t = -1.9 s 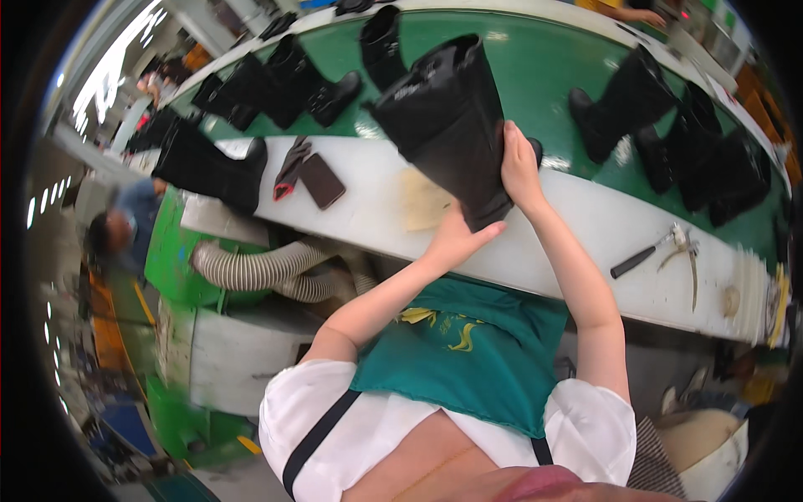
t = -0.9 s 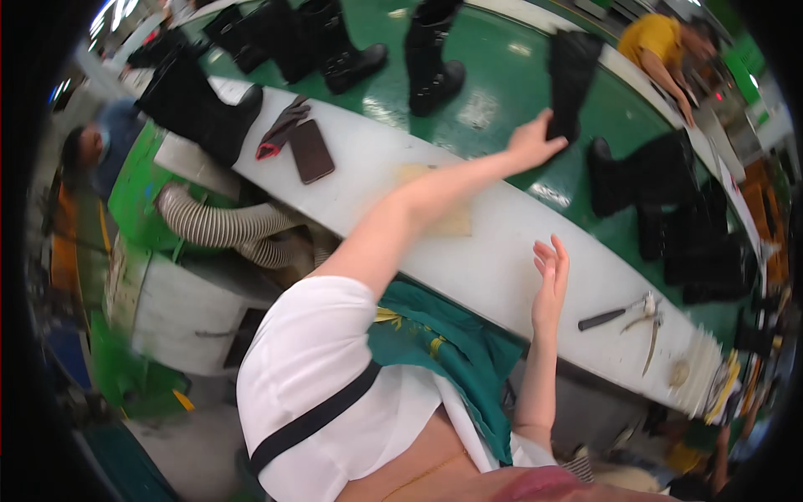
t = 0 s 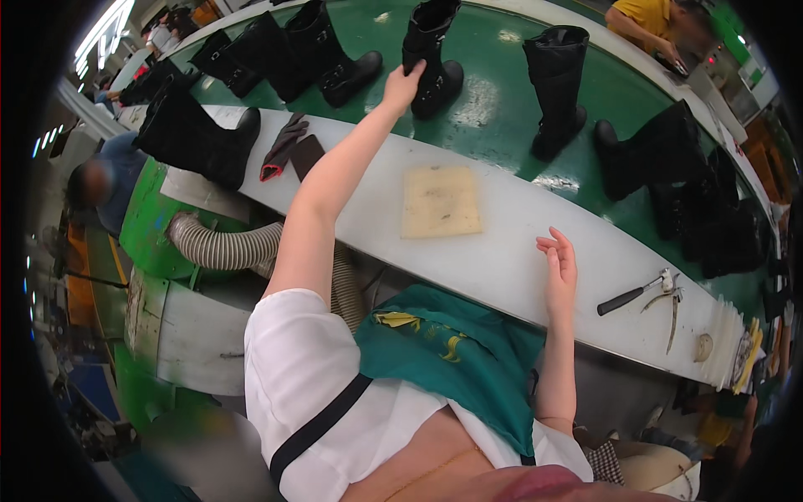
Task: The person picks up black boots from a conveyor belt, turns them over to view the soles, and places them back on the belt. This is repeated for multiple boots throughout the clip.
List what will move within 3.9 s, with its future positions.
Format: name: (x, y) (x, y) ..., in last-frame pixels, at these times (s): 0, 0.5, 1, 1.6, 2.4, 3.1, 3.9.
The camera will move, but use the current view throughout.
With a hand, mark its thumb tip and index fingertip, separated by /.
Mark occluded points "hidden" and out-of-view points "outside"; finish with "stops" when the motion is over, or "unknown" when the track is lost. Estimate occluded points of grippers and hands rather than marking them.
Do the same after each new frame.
black quilted buckle boot: (430, 60) (426, 104) (500, 198) (479, 194) (480, 194) (602, 324) (590, 276)
left hand: (423, 61)/(420, 65) (385, 96)/(409, 105) (434, 177)/(458, 184) (418, 172)/(440, 182) (419, 171)/(443, 183) (518, 233)/(527, 211) (555, 200)/(542, 169)
right hand: (553, 249)/(551, 230) (540, 223)/(537, 198) (486, 175)/(507, 147) (564, 213)/(556, 210) (565, 215)/(568, 211) (645, 260)/(618, 294) (629, 306)/(622, 263)

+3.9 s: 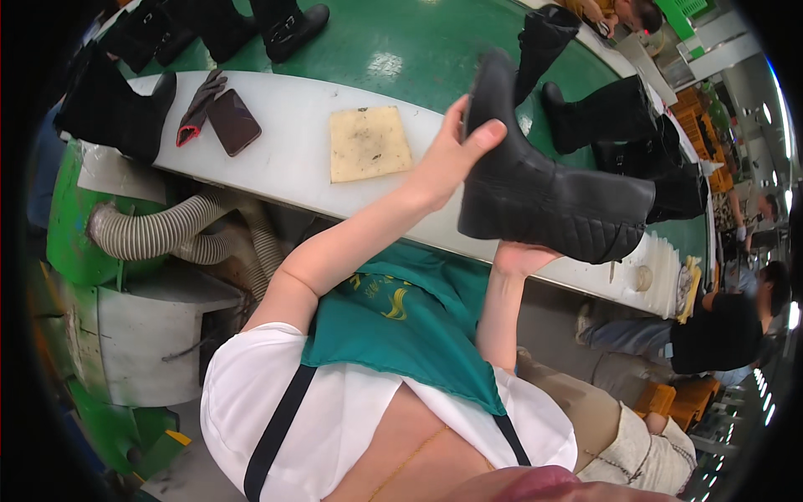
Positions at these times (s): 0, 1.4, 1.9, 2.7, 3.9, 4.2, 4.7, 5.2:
black quilted buckle boot: (546, 195) (578, 175) (584, 189) (583, 183) (543, 187) (460, 226) (409, 223) (511, 149)
left hand: (500, 126)/(477, 103) (533, 149)/(548, 120) (563, 187)/(565, 135) (536, 166)/(555, 132) (426, 102)/(464, 112) (361, 113)/(422, 102) (333, 110)/(412, 88) (398, 209)/(413, 148)
right hand: (575, 233)/(562, 192) (568, 197)/(564, 173) (558, 203)/(566, 176) (575, 200)/(559, 172) (540, 221)/(543, 188) (456, 225)/(464, 216) (428, 221)/(422, 215) (485, 192)/(486, 185)

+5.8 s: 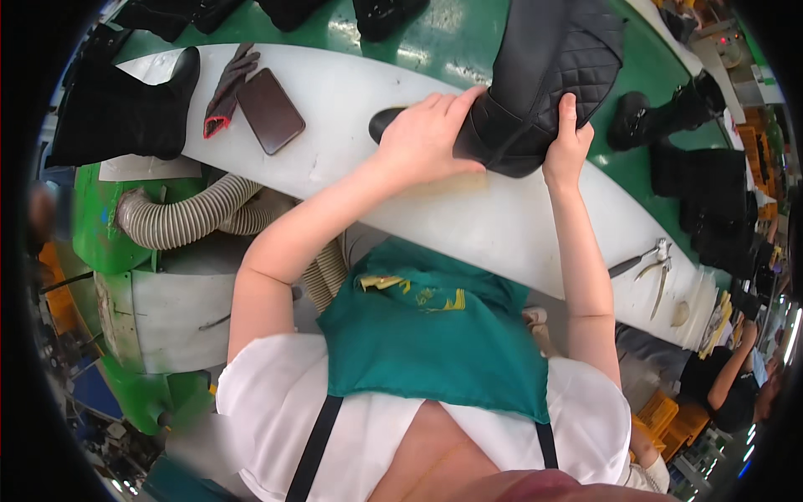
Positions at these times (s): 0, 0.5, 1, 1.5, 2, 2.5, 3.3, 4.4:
black quilted buckle boot: (533, 94) (526, 87) (606, 129) (365, 242) (374, 251) (378, 258) (629, 89) (657, 112)
left hand: (480, 170)/(474, 91) (491, 173)/(478, 94) (457, 126)/(412, 57) (424, 73)/(493, 89) (427, 95)/(481, 103) (429, 107)/(486, 113) (478, 112)/(487, 98) (169, 120)/(151, 123)
right hand: (562, 93)/(558, 84) (587, 87)/(583, 86) (620, 177)/(607, 154) (402, 262)/(368, 247) (382, 275)/(358, 258) (380, 280)/(354, 265) (652, 105)/(638, 101) (628, 209)/(631, 185)

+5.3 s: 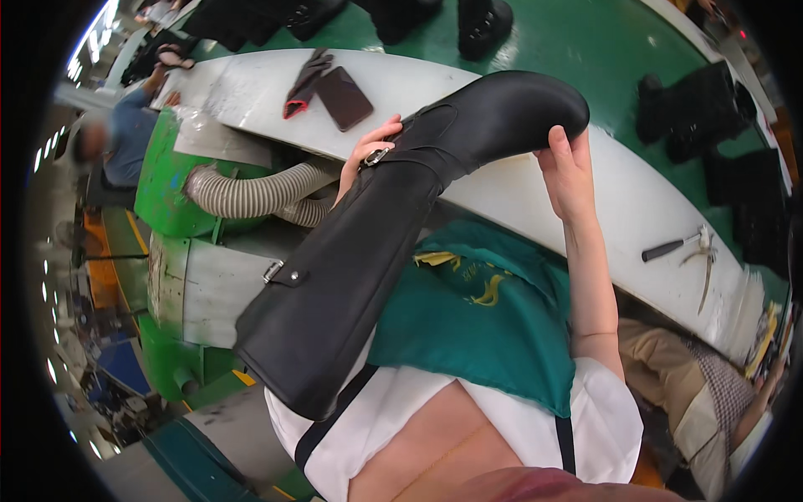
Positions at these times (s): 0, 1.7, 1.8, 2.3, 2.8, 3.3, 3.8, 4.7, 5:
black quilted buckle boot: (395, 207) (449, 181) (458, 161) (417, 162) (448, 125) (458, 133) (474, 136) (469, 193) (462, 200)
left hand: (397, 170)/(389, 135) (426, 168)/(420, 141) (431, 170)/(427, 142) (423, 182)/(418, 156) (405, 173)/(424, 147) (416, 152)/(447, 151) (433, 180)/(451, 160) (415, 237)/(430, 214) (412, 244)/(422, 230)
right hand: (557, 124)/(553, 95) (568, 167)/(582, 123) (570, 160)/(596, 105) (518, 192)/(583, 94) (609, 108)/(591, 72) (604, 111)/(588, 85) (622, 128)/(612, 92) (576, 199)/(587, 163) (570, 207)/(575, 176)

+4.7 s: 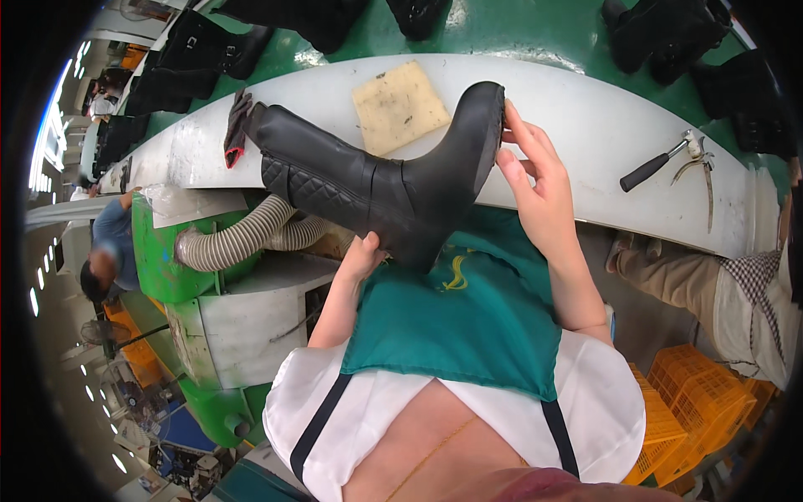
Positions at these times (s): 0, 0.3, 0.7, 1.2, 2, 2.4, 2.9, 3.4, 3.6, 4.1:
black quilted buckle boot: (383, 186) (388, 195) (391, 189) (391, 187) (390, 192) (390, 191) (389, 190) (404, 162) stops
left hand: (369, 236)/(389, 206) (372, 243)/(388, 223) (367, 243)/(385, 226) (364, 238)/(385, 224) (372, 237)/(390, 220) (370, 236)/(393, 222) (366, 231)/(387, 218) (359, 180)/(388, 176) (351, 188)/(387, 187) (345, 219)/(371, 229)
right hand: (499, 152)/(504, 106) (505, 160)/(505, 123) (497, 139)/(482, 101) (498, 136)/(479, 100) (494, 143)/(479, 103) (499, 144)/(481, 103) (506, 132)/(500, 93) (502, 283)/(492, 277) (480, 269)/(473, 248) (471, 249)/(471, 245)

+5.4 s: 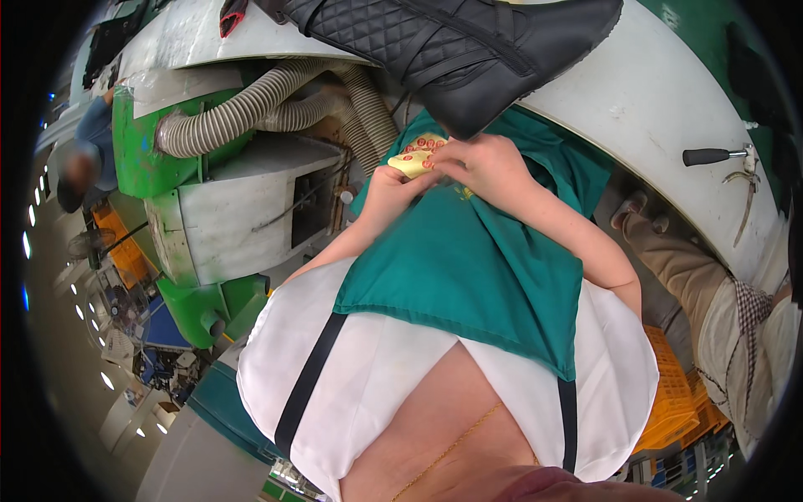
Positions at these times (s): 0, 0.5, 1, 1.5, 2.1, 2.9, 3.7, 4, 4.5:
yellow sheet of red stickers: (417, 156) (424, 162) (419, 159) (403, 163) (395, 160) (407, 161) (423, 150) stops
small round red sticker: (428, 162) (434, 156) (513, 81) (612, 2) (601, 4) hidden (601, 1) stops
left hand: (434, 177)/(437, 169) (413, 163)/(432, 170) (405, 156)/(398, 194) (384, 131)/(380, 167) (387, 135)/(382, 162) (395, 130)/(389, 157) (384, 102)/(401, 123) (394, 108)/(409, 131) (399, 109)/(411, 138)
right hand: (442, 168)/(440, 160) (458, 170)/(449, 164) (645, 73)/(638, 61) outside/(624, 5) (612, 0)/(615, 7) (606, 1)/outside (633, 11)/outside (615, 7)/outside (615, 9)/(616, 10)

